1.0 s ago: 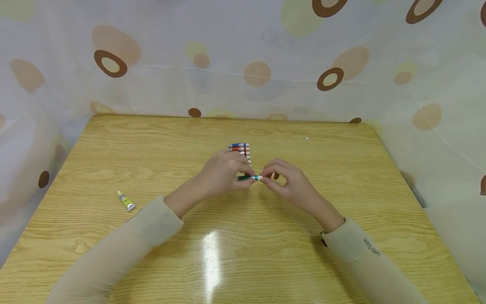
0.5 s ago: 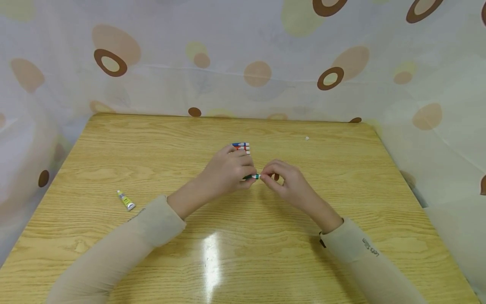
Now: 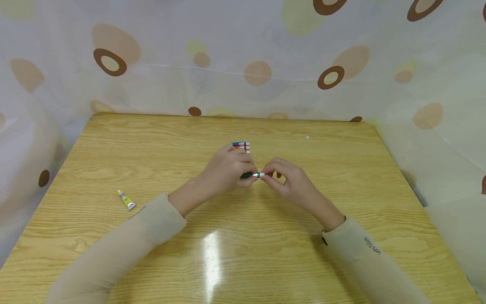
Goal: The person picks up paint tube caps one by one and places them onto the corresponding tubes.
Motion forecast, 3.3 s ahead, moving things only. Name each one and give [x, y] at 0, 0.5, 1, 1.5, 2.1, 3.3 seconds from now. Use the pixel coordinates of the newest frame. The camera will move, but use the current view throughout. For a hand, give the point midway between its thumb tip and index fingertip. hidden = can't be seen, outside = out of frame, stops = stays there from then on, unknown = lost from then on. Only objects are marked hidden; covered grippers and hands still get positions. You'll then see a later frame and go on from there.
green paint tube: [252, 175] [248, 173] [245, 172] [242, 172] [244, 173] [247, 169]
left hand: [260, 175] [255, 174] [254, 173] [250, 172] [250, 172] [250, 168]
right hand: [267, 177] [274, 170] [293, 159] [308, 143] [313, 138] [305, 145]

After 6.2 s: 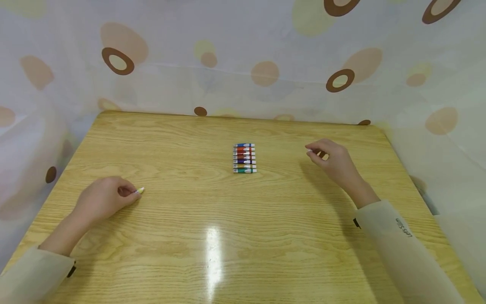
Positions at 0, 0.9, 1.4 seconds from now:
yellow paint tube: [138, 192] [179, 173] [219, 166]
small white cap: [309, 151] [302, 152] [291, 156]
left hand: [150, 194] [187, 175] [224, 168]
right hand: [309, 151] [304, 154] [293, 158]

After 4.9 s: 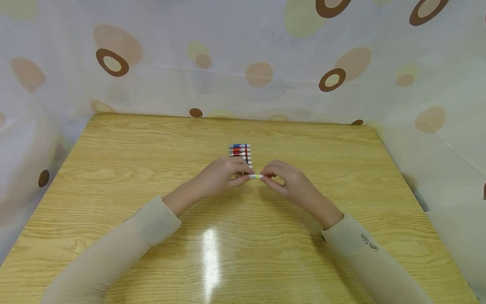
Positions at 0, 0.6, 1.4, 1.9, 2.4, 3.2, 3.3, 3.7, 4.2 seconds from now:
small white cap: [261, 177] [261, 176] [261, 178] [261, 180] [258, 182] [252, 176] stops
right hand: [266, 178] [267, 177] [266, 179] [265, 182] [263, 183] [276, 171] [277, 170] [281, 168] [281, 168]

